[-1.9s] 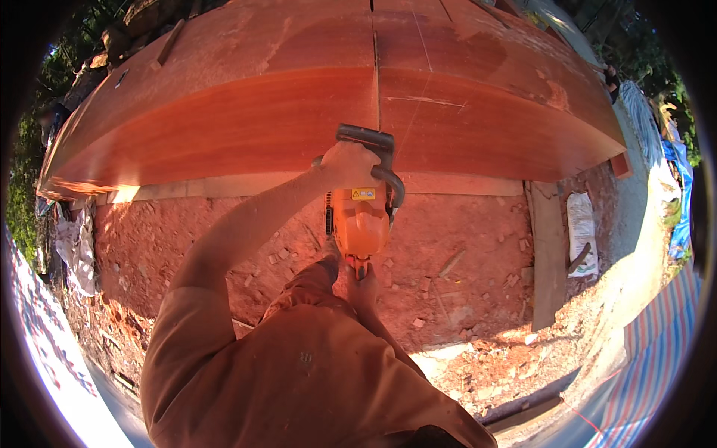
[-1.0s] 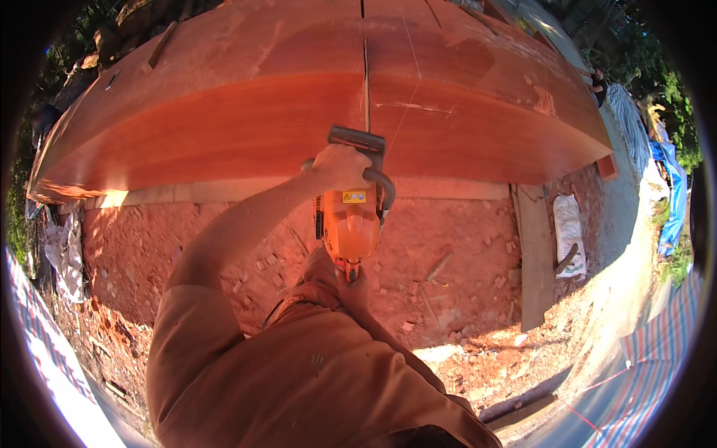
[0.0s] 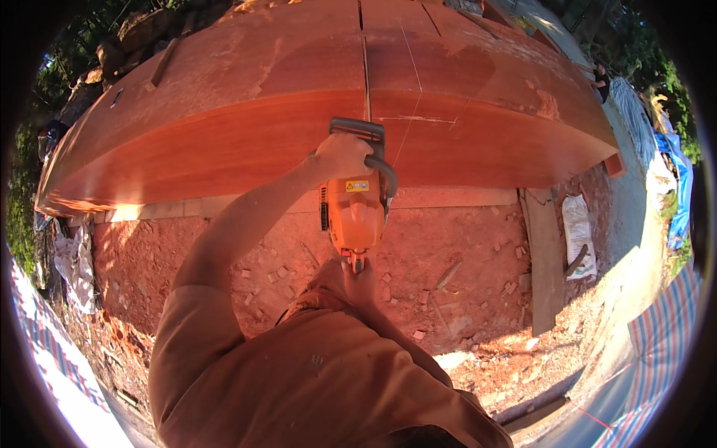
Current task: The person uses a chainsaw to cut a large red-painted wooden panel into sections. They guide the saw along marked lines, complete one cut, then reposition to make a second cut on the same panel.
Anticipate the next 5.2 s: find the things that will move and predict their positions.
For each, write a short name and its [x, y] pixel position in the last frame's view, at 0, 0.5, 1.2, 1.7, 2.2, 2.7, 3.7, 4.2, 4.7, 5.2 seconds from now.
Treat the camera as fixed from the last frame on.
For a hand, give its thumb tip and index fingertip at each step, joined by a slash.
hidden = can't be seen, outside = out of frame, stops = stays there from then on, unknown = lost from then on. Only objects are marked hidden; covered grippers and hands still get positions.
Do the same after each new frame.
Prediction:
orange chainsaw: [356, 195] [354, 179] [354, 187] [352, 188] [356, 186] [361, 191] [350, 194] [350, 187] [351, 174] [351, 163]
left hand: [366, 171]/[360, 163] [363, 157]/[361, 145] [362, 163]/[358, 155] [361, 165]/[356, 155] [364, 159]/[357, 150] [367, 164]/[363, 157] [358, 170]/[353, 162] [356, 159]/[353, 152] [356, 146]/[354, 140] [358, 133]/[358, 126]
right hand: [344, 262]/[353, 264] [341, 248]/[350, 251] [340, 259]/[349, 262] [338, 262]/[350, 262] [339, 263]/[351, 259] [344, 269]/[355, 266] [336, 267]/[348, 265] [334, 260]/[348, 258] [334, 250]/[345, 251] [334, 239]/[346, 242]

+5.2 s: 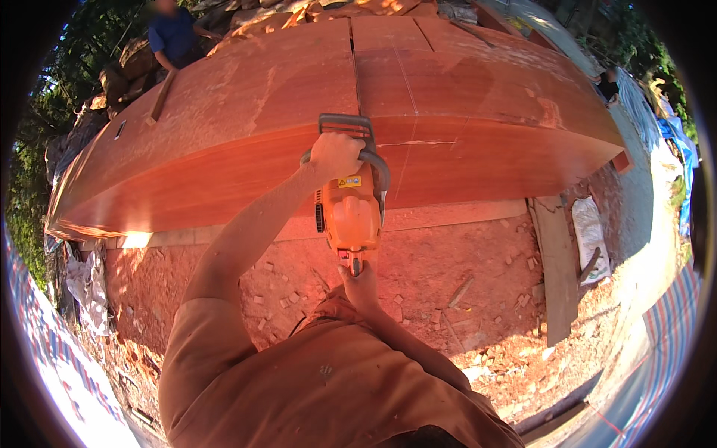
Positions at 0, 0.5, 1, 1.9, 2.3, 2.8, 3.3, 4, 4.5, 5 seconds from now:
orange chainsaw: [351, 192] [352, 195] [348, 196] [344, 180] [345, 167] [346, 167] [345, 175] [345, 198] [345, 187] [331, 175]
left hand: [356, 161]/[355, 154] [357, 165]/[356, 159] [353, 165]/[349, 160] [350, 147]/[346, 143] [352, 136]/[349, 132] [352, 138]/[350, 131] [353, 144]/[351, 140] [352, 166]/[347, 161] [351, 155]/[348, 149] [334, 132]/[334, 125]
right hand: [339, 268]/[351, 269] [340, 272]/[354, 272] [336, 272]/[349, 273] [331, 257]/[345, 260] [332, 246]/[346, 251] [332, 249]/[346, 252] [331, 258]/[348, 263] [333, 282]/[348, 283] [331, 267]/[345, 271] [316, 249]/[332, 250]

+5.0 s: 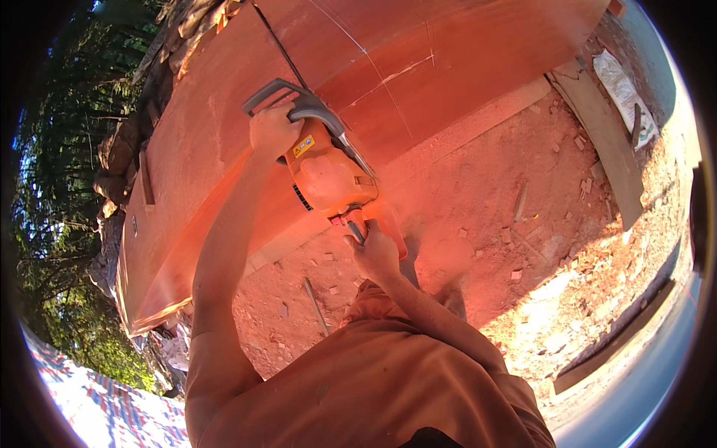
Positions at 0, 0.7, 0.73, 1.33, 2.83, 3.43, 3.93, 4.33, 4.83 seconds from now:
orange chainsaw: [323, 160] [310, 171] [309, 172] [313, 169] [332, 137] [325, 151] [314, 166] [307, 165] [331, 209]
left hand: [299, 118]/[297, 110] [278, 122]/[276, 119] [278, 122]/[277, 119] [293, 126]/[289, 119] [321, 107]/[318, 105] [309, 115]/[304, 109] [281, 121]/[279, 112] [271, 120]/[274, 110] [295, 157]/[293, 150]
right hand: [347, 238]/[365, 229] [331, 257]/[352, 234] [331, 257]/[352, 234] [341, 252]/[358, 234] [361, 217]/[380, 215] [350, 233]/[368, 226] [335, 242]/[352, 225] [335, 245]/[347, 225] [360, 284]/[370, 262]

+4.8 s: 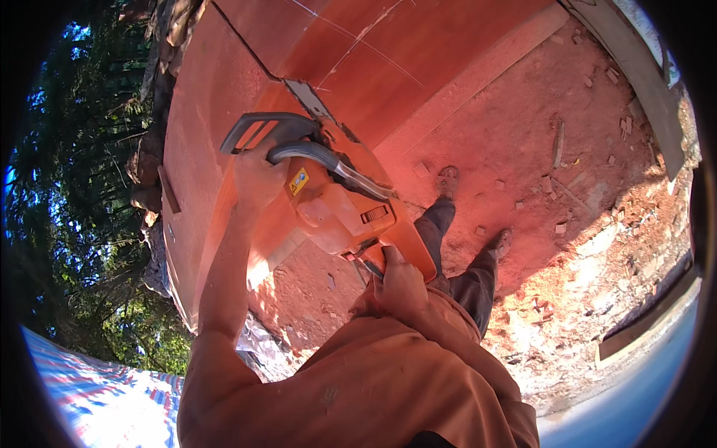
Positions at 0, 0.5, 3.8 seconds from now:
orange chainsaw: [329, 193] [335, 189] [429, 247]
left hand: [279, 148]/[277, 140] [289, 152]/[284, 143] [417, 248]/[410, 231]
right hand: [374, 265]/[383, 241] [383, 269]/[393, 247] [462, 305]/[474, 298]

